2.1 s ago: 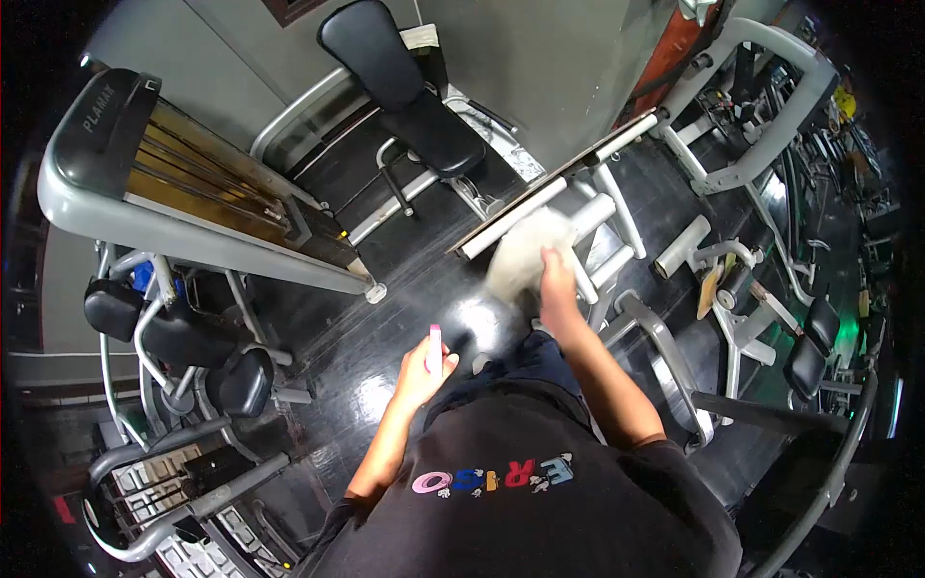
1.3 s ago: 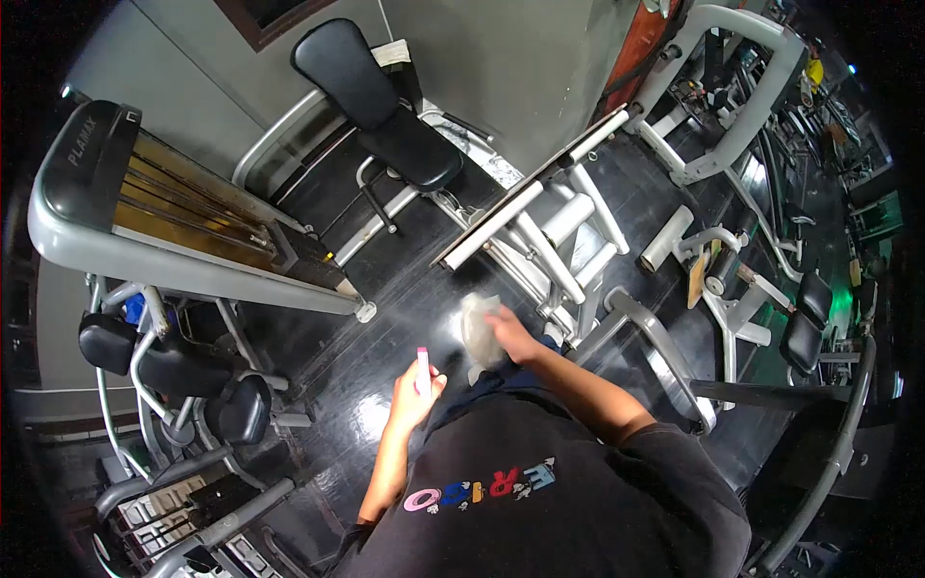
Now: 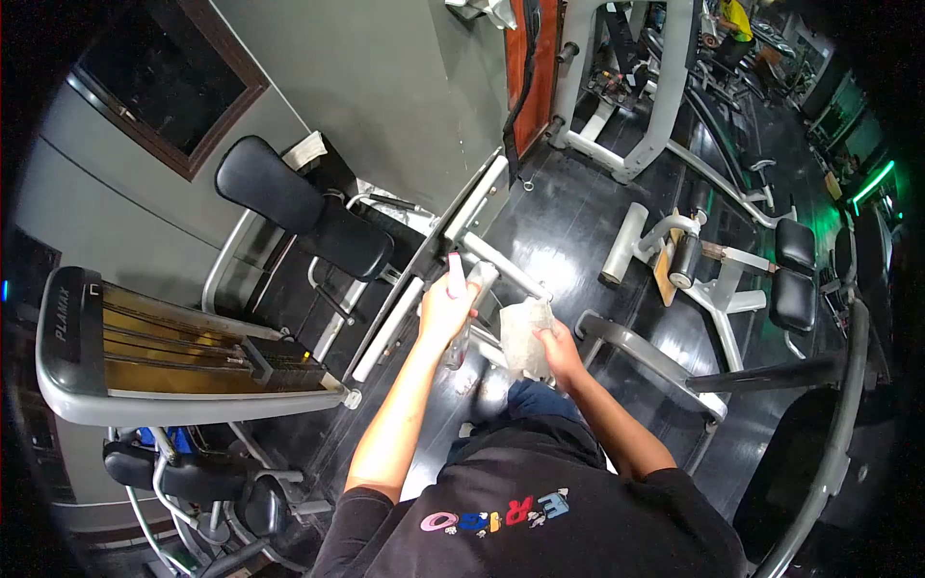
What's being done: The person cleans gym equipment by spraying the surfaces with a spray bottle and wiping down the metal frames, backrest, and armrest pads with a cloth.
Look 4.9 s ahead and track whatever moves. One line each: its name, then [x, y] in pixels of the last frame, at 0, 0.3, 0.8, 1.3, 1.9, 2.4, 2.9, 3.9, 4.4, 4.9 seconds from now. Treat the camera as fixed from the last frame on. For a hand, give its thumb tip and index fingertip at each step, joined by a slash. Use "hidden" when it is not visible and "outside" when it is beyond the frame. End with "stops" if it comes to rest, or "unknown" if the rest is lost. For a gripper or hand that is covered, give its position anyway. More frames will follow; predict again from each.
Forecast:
clear spray bottle with pink nozzle: [455, 315] [468, 294] [481, 283] [488, 276] [506, 231] [470, 299] [454, 373] [406, 366] [404, 368] [420, 357]
grey-white cleaning cloth: [525, 337] [542, 311] [534, 287] [541, 285] [558, 274] [508, 176] [487, 173] [467, 275] [465, 232] [524, 207]
left hand: [477, 284]/[469, 292] [483, 254]/[477, 264] [486, 241]/[482, 253] [491, 237]/[490, 250] [513, 184]/[508, 196] [477, 272]/[471, 279] [461, 349]/[458, 356] [425, 370]/[420, 366] [423, 374]/[419, 372] [442, 358]/[433, 354]
right hand: [535, 329]/[525, 320] [550, 298]/[540, 292] [540, 275]/[531, 272] [547, 276]/[538, 271] [563, 264]/[554, 259] [513, 174]/[510, 169] [496, 195]/[497, 176] [479, 255]/[474, 250] [465, 228]/[465, 223] [535, 191]/[534, 187]

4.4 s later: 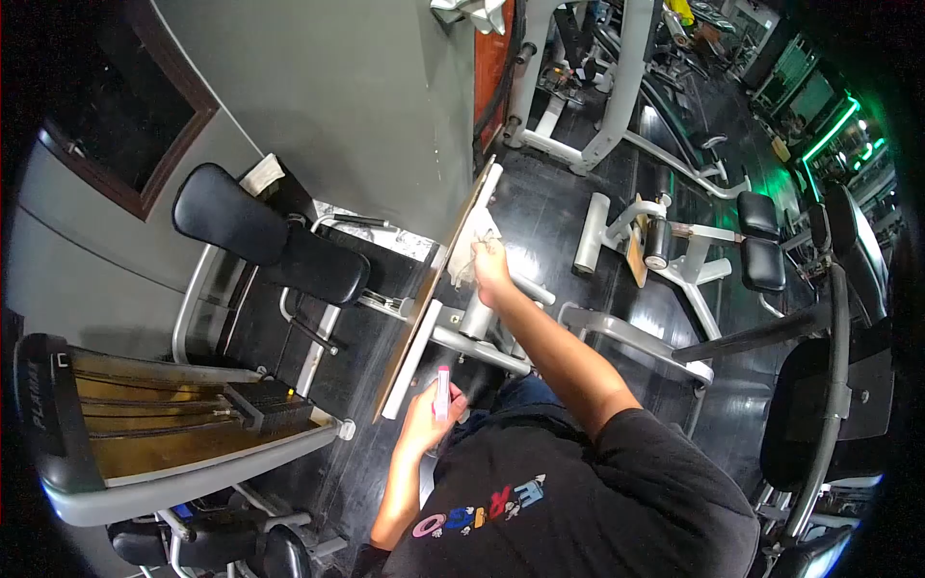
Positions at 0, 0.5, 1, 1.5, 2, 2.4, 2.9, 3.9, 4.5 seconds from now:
clear spray bottle with pink nozzle: [442, 396] [459, 381] [468, 395] [496, 375] [499, 369] [511, 363] [501, 381] [488, 412] [461, 442]
grey-white cleaning cloth: [471, 246] [526, 214] [478, 256] [456, 196] [532, 194] [490, 258] [556, 263] [518, 326] [436, 364]
left hand: [465, 399]/[458, 397] [483, 379]/[471, 376] [491, 383]/[477, 385] [516, 362]/[502, 363] [521, 358]/[507, 362] [530, 354]/[517, 357] [499, 347]/[498, 356] [507, 396]/[501, 413] [480, 442]/[464, 442]
right hand: [473, 242]/[470, 236] [537, 197]/[533, 193] [483, 242]/[472, 234] [472, 220]/[469, 211] [531, 180]/[522, 177] [498, 238]/[487, 236] [555, 249]/[553, 254] [517, 327]/[516, 325] [458, 368]/[438, 360]

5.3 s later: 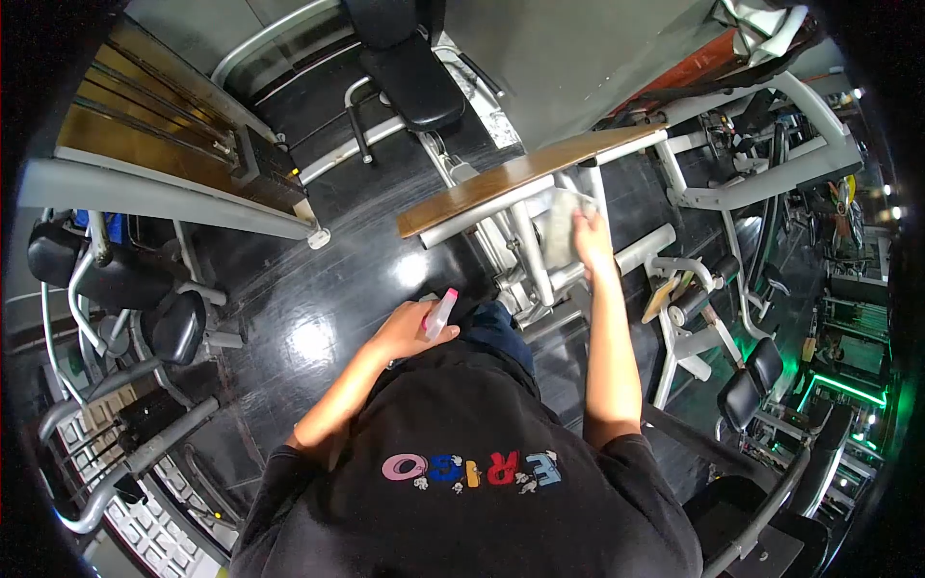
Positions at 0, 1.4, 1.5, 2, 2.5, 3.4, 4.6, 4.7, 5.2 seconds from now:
clear spray bottle with pink nozzle: [438, 316] [481, 313] [475, 315] [462, 306] [407, 311] [516, 303] [512, 298] [513, 291] [527, 293]
grey-white cleaning cloth: [564, 224] [527, 214] [516, 224] [527, 286] [462, 243] [556, 282] [556, 307] [580, 298] [614, 283]
left hand: [456, 331]/[438, 323] [500, 331]/[480, 326] [493, 332]/[475, 326] [480, 323]/[467, 309] [431, 321]/[423, 313] [542, 323]/[522, 300] [539, 297]/[533, 295] [536, 296]/[526, 292] [549, 297]/[531, 302]
right hand: [576, 210]/[578, 213] [531, 232]/[529, 210] [522, 243]/[513, 224] [534, 282]/[529, 266] [487, 234]/[481, 228] [563, 308]/[574, 288] [562, 322]/[555, 312] [583, 307]/[579, 299] [618, 285]/[612, 277]

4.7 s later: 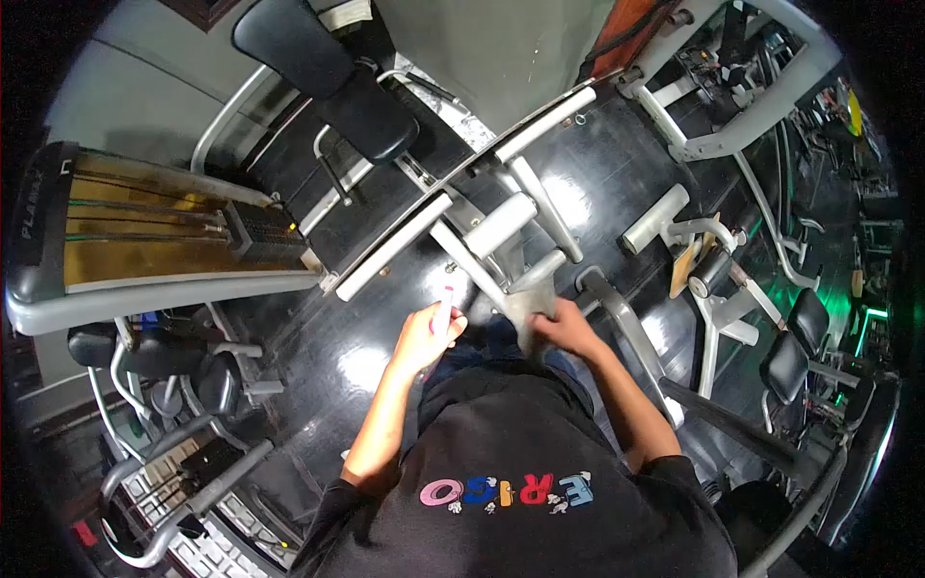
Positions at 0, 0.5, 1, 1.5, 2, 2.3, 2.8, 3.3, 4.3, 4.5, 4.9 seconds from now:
clear spray bottle with pink nozzle: [441, 321] [467, 317] [477, 324] [485, 352] [404, 384] [394, 375] [394, 381] [396, 380] [390, 382] stops
grey-white cleaning cloth: [529, 309] [569, 284] [568, 299] [533, 288] [500, 276] [496, 313] [490, 306] [473, 298] [454, 278] [512, 282] [471, 275]
left hand: [464, 321]/[459, 318] [489, 317]/[477, 324] [495, 322]/[485, 333] [500, 360]/[481, 367] [421, 393]/[410, 392] [409, 388]/[396, 381] [406, 393]/[395, 380] [407, 395]/[396, 380] [400, 398]/[391, 384] stops
right hand: [531, 319]/[531, 310] [572, 285]/[569, 276] [571, 298]/[569, 292] [531, 288]/[533, 275] [499, 292]/[502, 277] [508, 335]/[507, 308] [473, 302]/[486, 297] [485, 303]/[493, 296] [481, 293]/[471, 284] [535, 288]/[537, 273] [467, 296]/[460, 276]

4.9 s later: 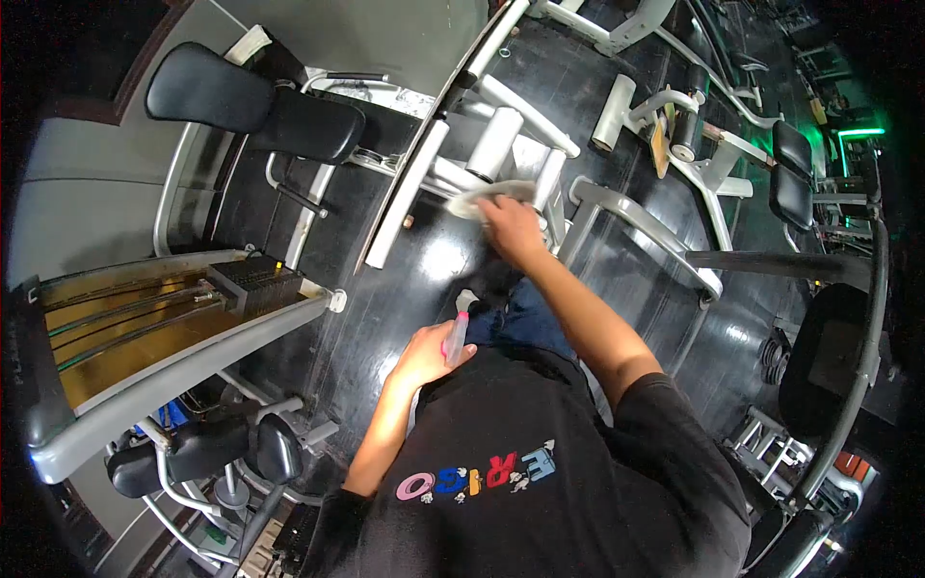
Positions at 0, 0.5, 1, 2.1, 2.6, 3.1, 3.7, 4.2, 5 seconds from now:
clear spray bottle with pink nozzle: [455, 340] [445, 333] [436, 340] [498, 229] [515, 203] [530, 234] [533, 223] [505, 241] [476, 211]
grey-white cleaning cloth: [488, 199] [509, 217] [488, 241] [576, 217] [596, 168] [544, 92] [451, 135] [487, 120] [521, 149]
left hand: [474, 350]/[453, 342] [462, 347]/[444, 338] [457, 350]/[441, 343] [526, 208]/[513, 212] [529, 179]/[522, 196] [538, 203]/[535, 223] [558, 214]/[541, 219] [532, 234]/[513, 237] [500, 213]/[489, 212]
right hand: [493, 222]/[479, 205] [518, 198]/[516, 187] [514, 246]/[500, 228] [587, 196]/[577, 196] [598, 148]/[589, 150] [545, 107]/[538, 86] [462, 149]/[459, 146] [474, 155]/[470, 156] [510, 151]/[521, 134]

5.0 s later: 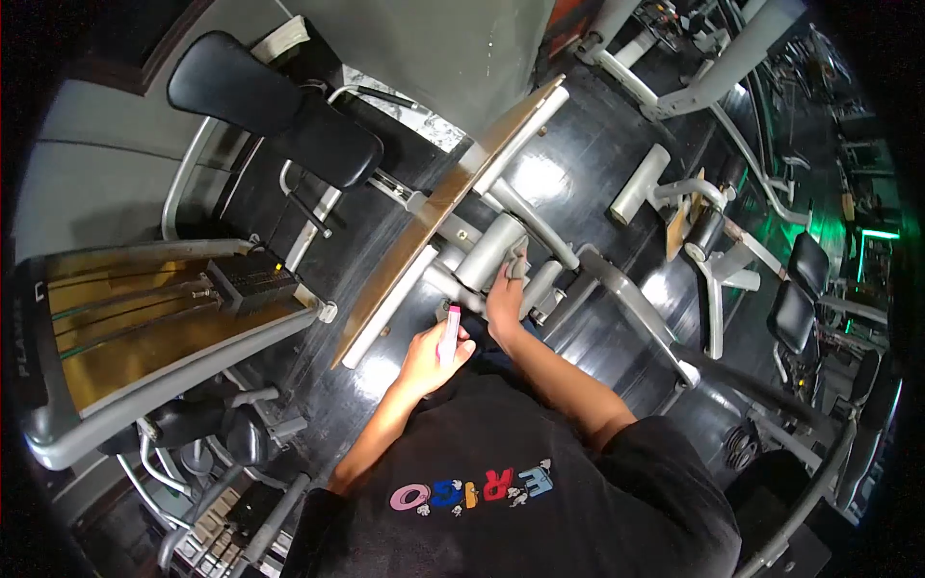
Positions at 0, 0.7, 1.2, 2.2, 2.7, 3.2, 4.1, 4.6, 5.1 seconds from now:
clear spray bottle with pink nozzle: [449, 335] [446, 332] [487, 319] [502, 357] [481, 359] [460, 373] [425, 376] [463, 369] [475, 367]
grey-white cleaning cloth: [516, 262] [487, 295] [626, 272] [596, 286] [530, 302] [585, 278] [515, 284] [521, 309] [543, 298]
left hand: [470, 345]/[462, 336] [466, 343]/[459, 332] [507, 332]/[494, 330] [528, 356]/[509, 369] [501, 370]/[481, 370] [472, 393]/[460, 379] [440, 394]/[430, 387] [474, 388]/[464, 376] [488, 387]/[480, 378]
right hand: [504, 263]/[522, 243] [491, 298]/[486, 287] [641, 270]/[634, 262] [605, 277]/[601, 275] [527, 320]/[529, 301] [574, 281]/[586, 268] [506, 306]/[504, 301] [504, 330]/[512, 307] [536, 306]/[549, 290]

